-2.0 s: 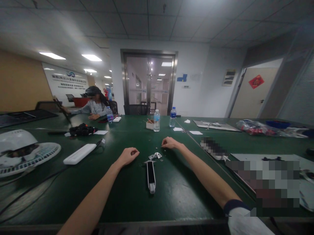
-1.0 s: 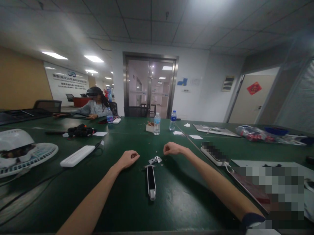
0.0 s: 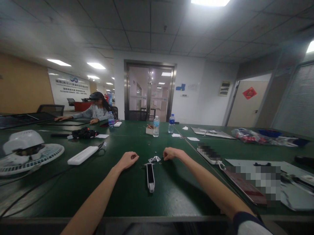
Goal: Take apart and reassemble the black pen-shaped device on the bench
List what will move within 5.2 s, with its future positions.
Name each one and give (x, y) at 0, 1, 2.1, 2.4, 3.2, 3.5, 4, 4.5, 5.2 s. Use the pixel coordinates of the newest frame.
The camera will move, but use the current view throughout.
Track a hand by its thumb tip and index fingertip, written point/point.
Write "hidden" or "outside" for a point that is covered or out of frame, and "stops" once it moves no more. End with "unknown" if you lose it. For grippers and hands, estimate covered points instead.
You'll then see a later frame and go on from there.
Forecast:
left hand: (139, 157)/(138, 159) (139, 156)/(138, 159) (140, 157)/(138, 159) (139, 157)/(138, 159) (145, 163)/(144, 165) stops
right hand: (166, 161)/(165, 160) (166, 159)/(163, 159) (165, 162)/(162, 161) (164, 163)/(163, 163) (159, 165)/(158, 165) (157, 166)/(157, 166) (157, 167)/(157, 166) (157, 166)/(157, 166) (157, 165)/(156, 164)

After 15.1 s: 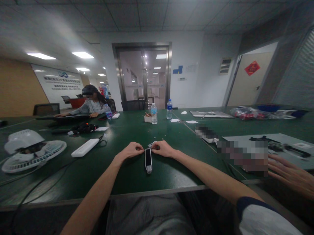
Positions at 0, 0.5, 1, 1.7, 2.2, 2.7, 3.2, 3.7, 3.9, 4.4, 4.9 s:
right hand: (152, 151)/(152, 150) (153, 151)/(152, 150) (161, 140)/(160, 140) (161, 148)/(159, 147) (176, 134)/(175, 135) (163, 141)/(164, 142) (166, 135)/(166, 137) (172, 141)/(170, 140) (170, 142)/(169, 141) (156, 146)/(156, 146) (155, 148)/(153, 148)

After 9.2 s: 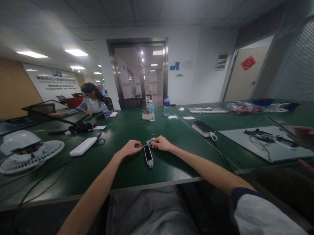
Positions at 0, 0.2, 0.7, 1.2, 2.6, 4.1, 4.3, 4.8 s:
small white hinge bracket: (151, 140) (151, 140) (151, 140) (151, 140) (153, 140) (139, 142) (138, 146) (139, 148)
left hand: (142, 148)/(142, 149) (142, 148)/(142, 149) (142, 147)/(142, 149) (142, 148)/(142, 149) (143, 148)/(143, 150) (141, 140)/(141, 137) (139, 144)/(139, 145) (140, 147)/(139, 146)
right hand: (151, 143)/(151, 147) (151, 143)/(151, 146) (151, 146)/(149, 145) (151, 146)/(151, 146) (156, 138)/(154, 137) (151, 138)/(146, 136) (157, 142)/(152, 140) (156, 146)/(152, 146)

